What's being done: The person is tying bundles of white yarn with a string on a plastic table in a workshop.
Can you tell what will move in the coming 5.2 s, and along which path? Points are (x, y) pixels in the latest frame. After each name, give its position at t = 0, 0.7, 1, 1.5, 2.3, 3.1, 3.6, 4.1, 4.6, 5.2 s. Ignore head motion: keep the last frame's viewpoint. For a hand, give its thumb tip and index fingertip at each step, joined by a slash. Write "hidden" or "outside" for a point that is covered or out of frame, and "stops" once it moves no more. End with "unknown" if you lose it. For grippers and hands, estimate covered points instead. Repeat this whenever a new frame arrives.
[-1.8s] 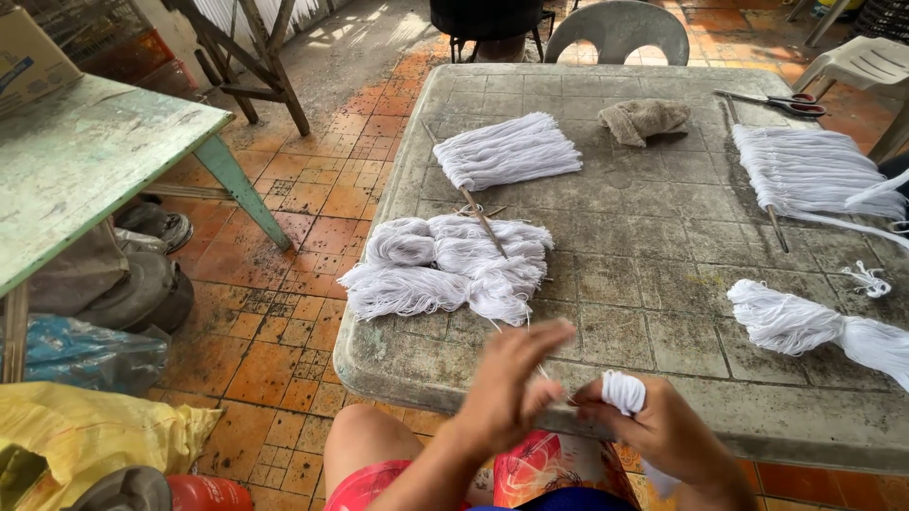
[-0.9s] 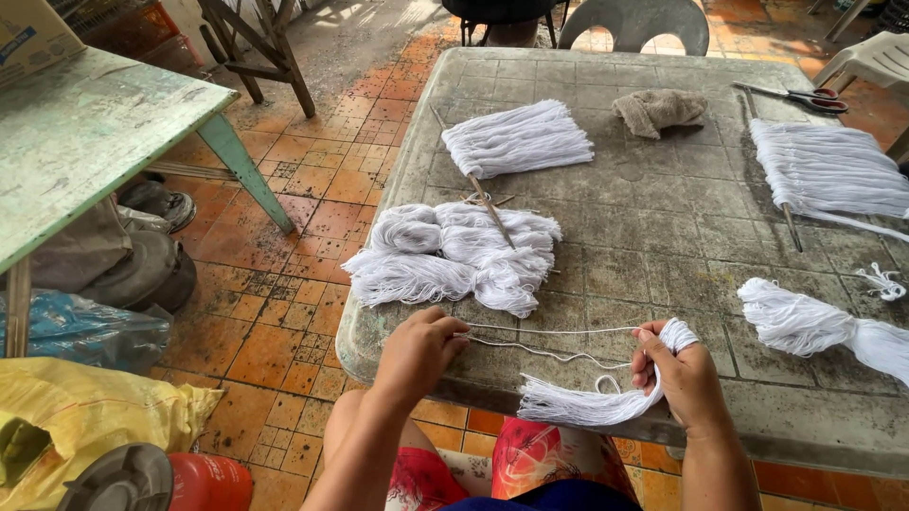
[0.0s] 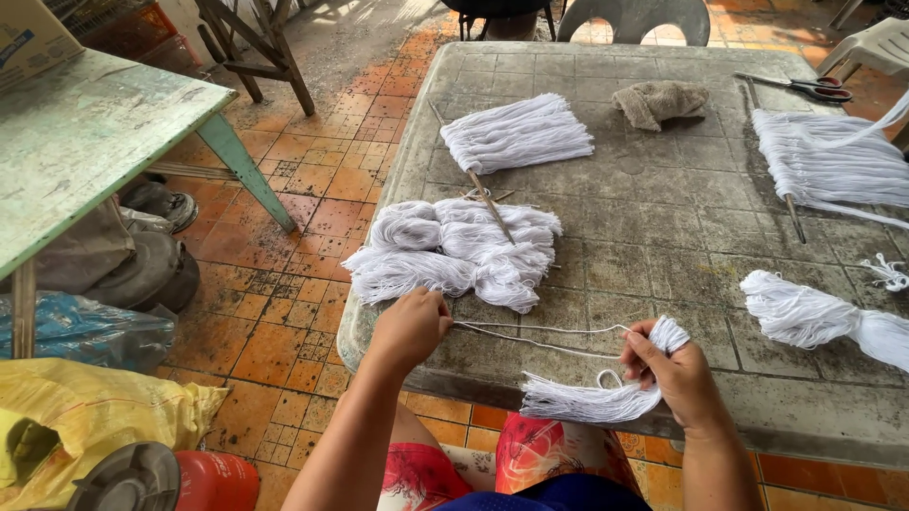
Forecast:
small bundle of white yarn strands: (653, 369) (663, 362) (586, 356) (541, 390) (571, 363) (556, 384) (673, 348) (556, 296) (749, 326) (634, 357)
left hand: (448, 317)/(442, 321) (471, 299)/(465, 290) (542, 349)/(548, 326) (556, 385)/(554, 380) (524, 354)/(519, 355) (536, 345)/(531, 346) (524, 292)/(514, 288) (507, 282)/(511, 279) (480, 274)/(484, 261) (479, 332)/(472, 345)
right hand: (634, 341)/(626, 342) (620, 341)/(621, 337) (547, 345)/(542, 333) (540, 360)/(520, 368) (535, 350)/(535, 346) (518, 425)/(526, 428) (640, 322)/(672, 269) (523, 296)/(526, 295) (713, 295)/(707, 290) (604, 332)/(597, 336)

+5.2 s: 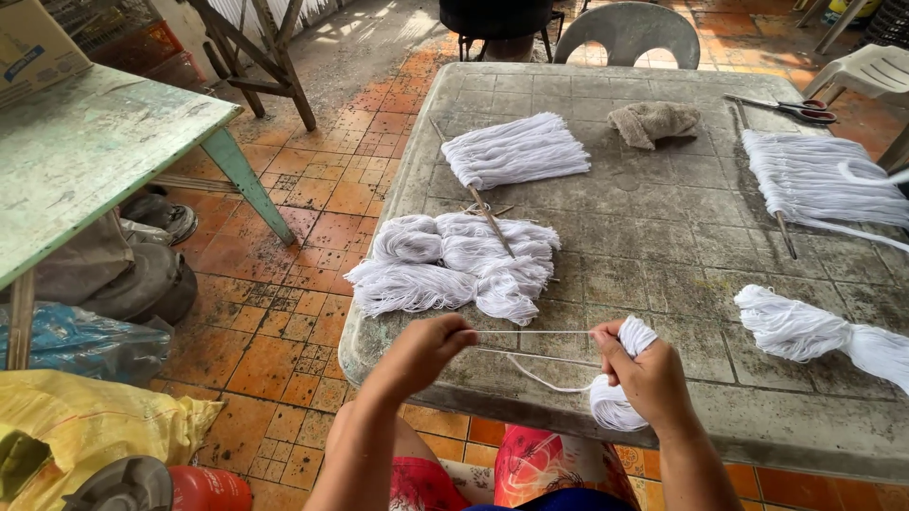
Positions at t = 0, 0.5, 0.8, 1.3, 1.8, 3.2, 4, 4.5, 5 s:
small bundle of white yarn strands: (628, 363) (638, 366) (637, 366) (636, 365) (690, 360) (537, 382) (571, 369) (545, 387) (733, 348)
left hand: (477, 340)/(471, 353) (407, 322)/(406, 325) (418, 333)/(412, 334) (444, 347)/(436, 346) (397, 324)/(397, 322) (508, 345)/(504, 348) (522, 358)/(519, 360) (527, 354)/(525, 357) (512, 301)/(509, 300)
right hand: (599, 339)/(592, 343) (619, 339)/(612, 343) (619, 338)/(612, 342) (621, 341)/(612, 341) (655, 340)/(656, 335) (524, 359)/(524, 355) (538, 357)/(532, 364) (522, 408)/(519, 416) (721, 311)/(726, 294)

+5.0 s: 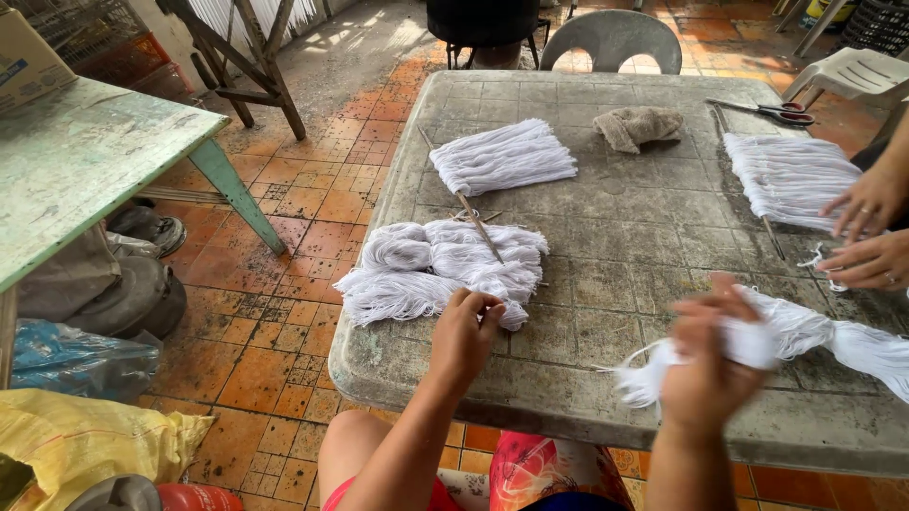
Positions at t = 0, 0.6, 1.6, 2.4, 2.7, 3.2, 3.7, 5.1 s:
small bundle of white yarn strands: (717, 349) (599, 363) (597, 363) (623, 350) (639, 369) (642, 380) (642, 383) (587, 372)
left hand: (501, 307)/(498, 306) (498, 319)/(496, 313) (492, 311)/(499, 309) (575, 358)/(579, 303) (501, 351)/(508, 358) (426, 343)/(424, 340) (446, 354)/(441, 352) (519, 373)/(519, 370)
right hand: (704, 313)/(709, 296) (512, 314)/(501, 304) (501, 316)/(503, 317) (577, 368)/(569, 360) (627, 341)/(623, 344) (637, 346)/(633, 354) (638, 347)/(632, 354) (531, 373)/(531, 372)

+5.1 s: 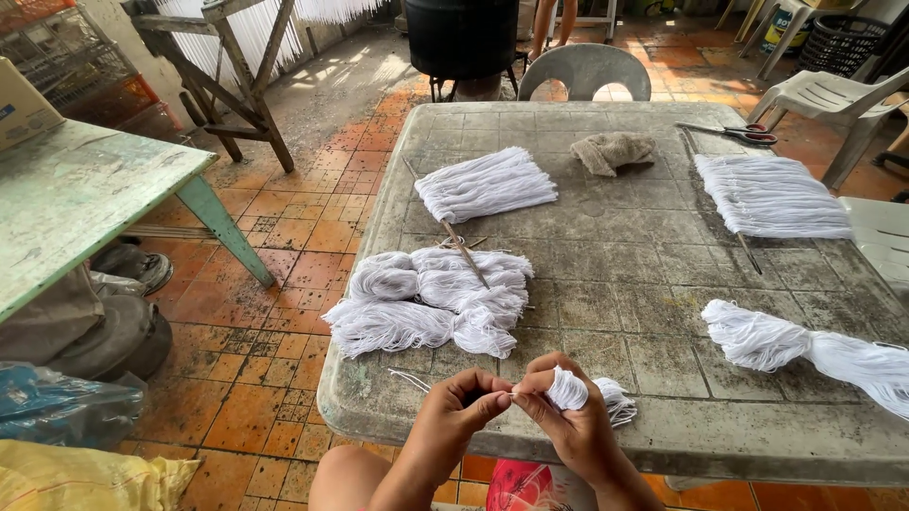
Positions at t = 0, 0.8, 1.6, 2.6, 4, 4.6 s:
small bundle of white yarn strands: (574, 392) (559, 390) (574, 395) (562, 395) (603, 403) (545, 344)
left hand: (508, 397)/(508, 394) (502, 386)/(501, 382) (506, 381)/(501, 389) (514, 388)/(508, 396) (562, 428)/(557, 431) (489, 349)/(485, 347)
right hand: (518, 396)/(519, 395) (522, 389)/(520, 394) (544, 385)/(541, 391) (538, 392)/(521, 386) (627, 359)/(604, 316) (516, 342)/(499, 325)

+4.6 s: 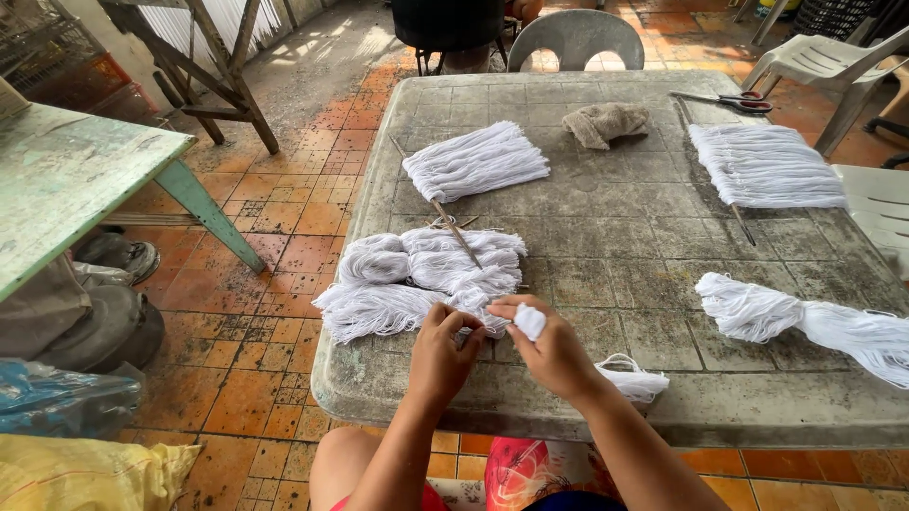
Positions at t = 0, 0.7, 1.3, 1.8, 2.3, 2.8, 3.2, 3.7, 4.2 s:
small bundle of white yarn strands: (537, 326) (589, 329) (607, 353) (623, 375) (623, 375) (626, 380) (609, 364) (565, 384) (518, 407)
left hand: (480, 332)/(477, 331) (464, 314)/(457, 290) (552, 380)/(559, 370) (390, 346)/(389, 346) (424, 362)/(417, 364) (430, 369)/(423, 358) (424, 345)/(431, 329) (500, 383)/(498, 379) (492, 376)/(486, 377)
right hand: (508, 325)/(490, 309) (555, 304)/(554, 303) (571, 354)/(564, 353) (610, 346)/(603, 349) (609, 346)/(603, 351) (644, 350)/(643, 350) (565, 359)/(577, 350) (509, 381)/(504, 376) (497, 381)/(501, 369)

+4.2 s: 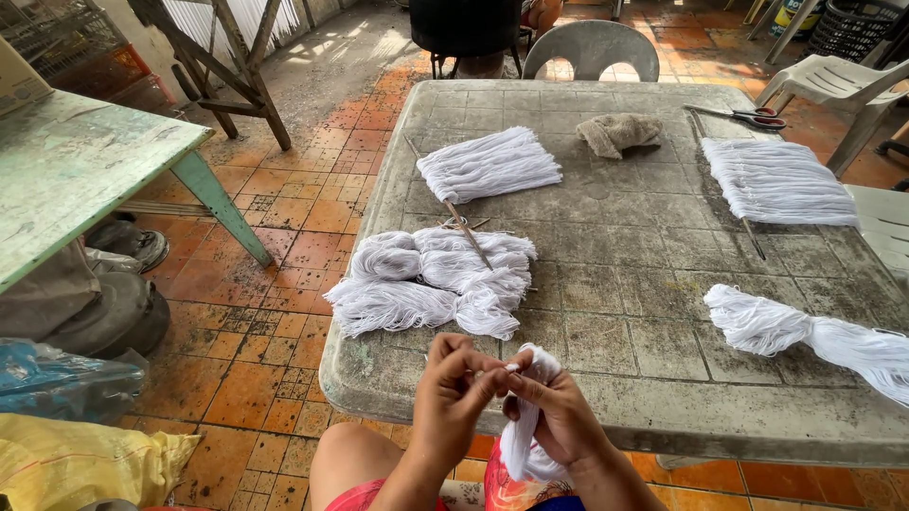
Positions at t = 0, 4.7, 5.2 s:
small bundle of white yarn strands: (528, 405) (796, 411) (635, 374)
left hand: (505, 373)/(499, 373) (419, 479)/(427, 501) unknown
right hand: (508, 379)/(512, 368) (762, 404)/(827, 353) (612, 339)/(618, 311)

